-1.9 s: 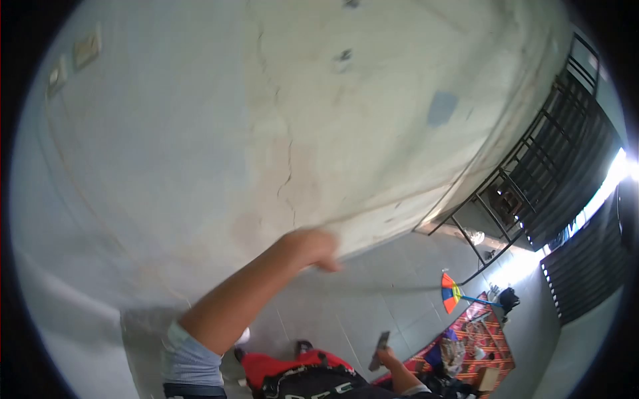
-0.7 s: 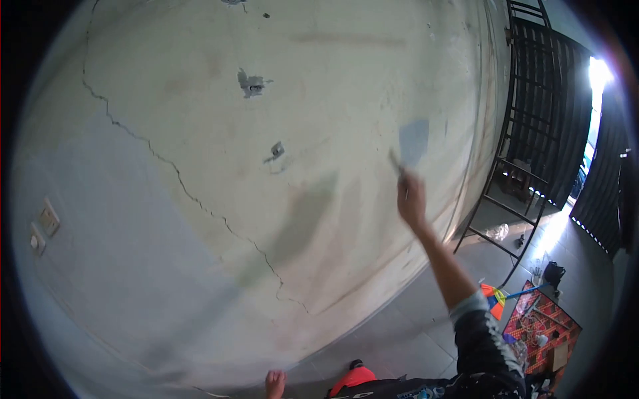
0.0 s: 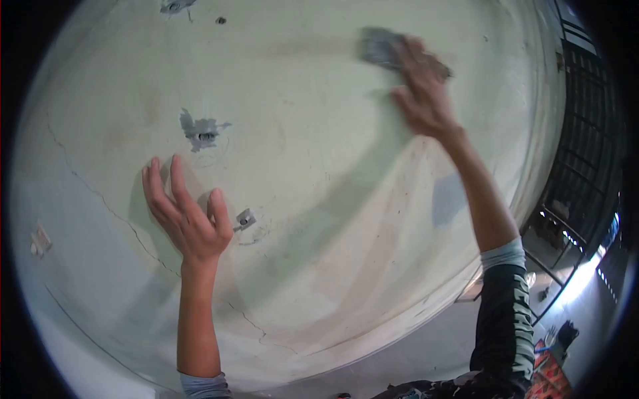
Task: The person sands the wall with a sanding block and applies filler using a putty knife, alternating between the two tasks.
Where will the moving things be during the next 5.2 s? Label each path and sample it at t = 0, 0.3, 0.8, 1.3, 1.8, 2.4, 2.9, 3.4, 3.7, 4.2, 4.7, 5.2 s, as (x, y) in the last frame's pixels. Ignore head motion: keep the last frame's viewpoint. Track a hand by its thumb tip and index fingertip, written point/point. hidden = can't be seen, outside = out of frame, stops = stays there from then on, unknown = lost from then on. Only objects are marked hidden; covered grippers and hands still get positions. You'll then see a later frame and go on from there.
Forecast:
folded gray sandpaper block: (404, 55) (321, 45) (442, 54) (409, 50) (289, 65) (301, 39) (443, 62) (441, 53) (379, 31) (399, 17) (365, 18) (317, 20)
left hand: (213, 186)/(176, 155) (215, 183)/(177, 151) (214, 178)/(179, 147) (207, 185)/(175, 152) (233, 184)/(185, 166) (233, 184)/(184, 169) (231, 183)/(186, 168) (231, 185)/(187, 166) (229, 186)/(185, 167) (229, 191)/(187, 171) stops
right hand: (388, 85)/(391, 40) (302, 91)/(296, 37) (414, 61)/(420, 30) (388, 66)/(390, 34) (249, 130)/(248, 56) (255, 95)/(275, 34) (405, 49)/(428, 36) (382, 51)/(404, 24) (342, 65)/(360, 13) (349, 45)/(373, 7) (304, 41)/outside (280, 51)/outside

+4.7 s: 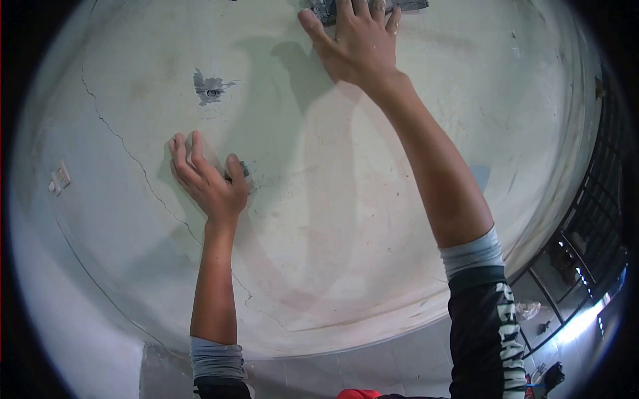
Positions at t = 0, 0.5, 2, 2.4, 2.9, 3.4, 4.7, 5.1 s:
folded gray sandpaper block: (367, 5) (318, 6) (490, 65) (499, 64) (499, 71) (428, 11) (278, 6) outside
left hand: (229, 152)/(196, 129) (228, 152)/(194, 131) (232, 151)/(200, 132) (232, 154)/(200, 133) (231, 157)/(199, 136) (227, 160)/(195, 139) (224, 165)/(194, 142) (224, 166)/(194, 143)
right hand: (307, 25)/outside (282, 33)/outside (448, 43)/(476, 34) (464, 51)/(482, 42) (453, 54)/(483, 42) (371, 23)/(401, 0) (225, 86)/(247, 16) (269, 4)/outside

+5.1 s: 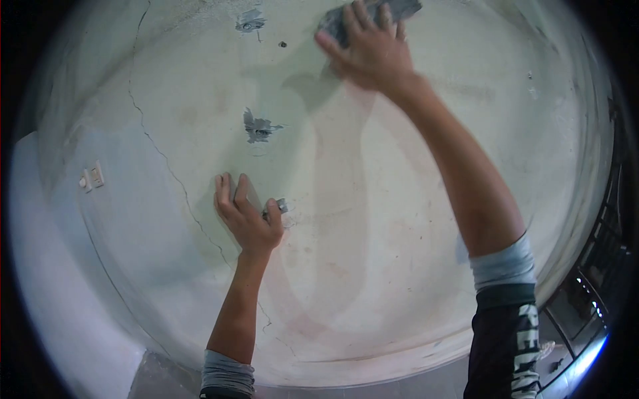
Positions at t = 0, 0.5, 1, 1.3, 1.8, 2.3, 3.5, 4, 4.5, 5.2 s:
folded gray sandpaper block: (369, 16) (354, 6) (370, 24) (359, 5) (395, 13) (522, 114) (505, 174) hidden hidden (501, 174)
right hand: (318, 53)/(349, 9) (299, 40)/outside (318, 57)/(356, 16) (307, 31)/outside (345, 33)/outside (481, 103)/(506, 93) (471, 175)/(504, 164) unknown

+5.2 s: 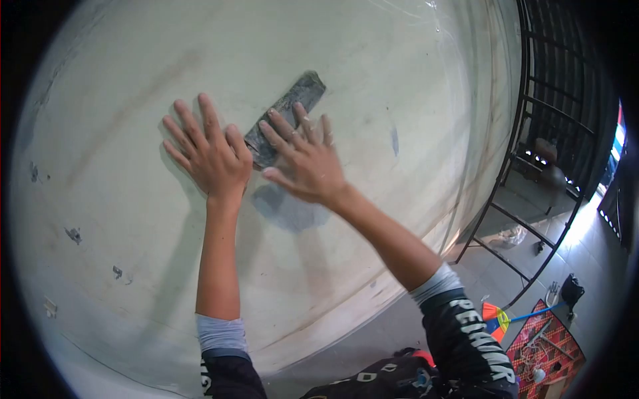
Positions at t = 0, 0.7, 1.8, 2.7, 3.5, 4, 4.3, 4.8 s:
folded gray sandpaper block: (285, 118) (372, 78) (315, 108) (329, 109) (366, 54) (301, 43) (368, 131) (328, 111)
left hand: (231, 129)/(197, 98) (233, 126)/(208, 93) (214, 156)/(191, 122) (174, 197)/(144, 176) stops
right hand: (269, 163)/(280, 110) (375, 83)/(375, 61) (300, 145)/(308, 89) (300, 127)/(335, 83) (338, 57)/(367, 34) (280, 72)/(293, 24) (357, 145)/(366, 106) (315, 132)/(329, 86)

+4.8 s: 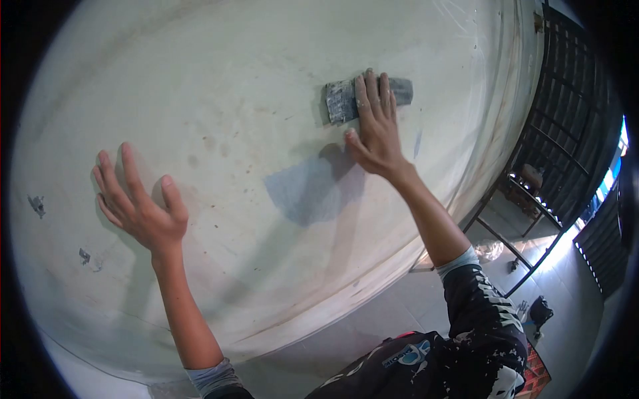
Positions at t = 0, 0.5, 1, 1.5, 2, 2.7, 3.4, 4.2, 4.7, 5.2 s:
folded gray sandpaper block: (367, 97) (350, 96) (394, 83) (300, 55) (275, 51) (353, 75) (377, 100) (380, 110) (274, 45) (330, 61)
left hand: (163, 170)/(128, 138) (207, 156)/(155, 137) (201, 194)/(156, 172) (192, 209)/(155, 184) (192, 215)/(154, 194) (206, 214)/(158, 207) (207, 213)/(159, 208) (206, 216)/(160, 209) (205, 220)/(159, 212) (205, 224)/(162, 213)
right hand: (348, 116)/(375, 70) (314, 143)/(336, 77) (380, 132)/(367, 83) (303, 131)/(270, 68) (276, 127)/(245, 59) (339, 136)/(322, 75) (361, 150)/(348, 98) (368, 153)/(354, 110) (270, 112)/(239, 50) (323, 123)/(297, 66)

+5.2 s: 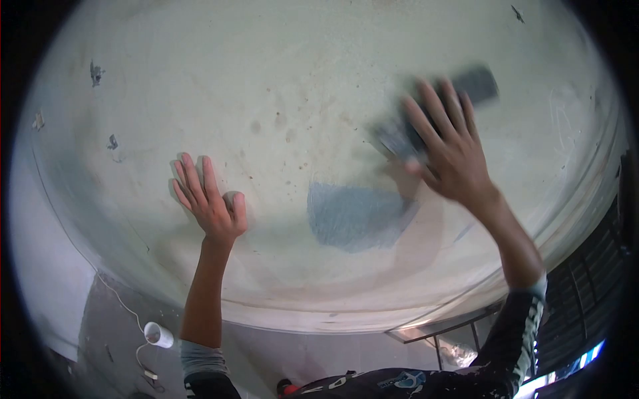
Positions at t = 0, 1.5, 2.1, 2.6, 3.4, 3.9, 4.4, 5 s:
folded gray sandpaper block: (437, 111) (437, 135) (437, 175) (289, 94) (343, 154) (340, 138) (443, 181) (455, 195)
left hand: (237, 188)/(204, 154) (229, 189)/(197, 157) (230, 190)/(197, 159) (224, 193)/(196, 161) (220, 194)/(197, 162) (224, 192)/(199, 161) (221, 192)/(195, 161) (400, 115)/(381, 53)
right hand: (399, 165)/(404, 97) (405, 190)/(403, 125) (408, 219)/(401, 169) (262, 169)/(247, 102) (320, 213)/(308, 157) (307, 197)/(300, 135) (408, 205)/(420, 163) (416, 208)/(444, 173)

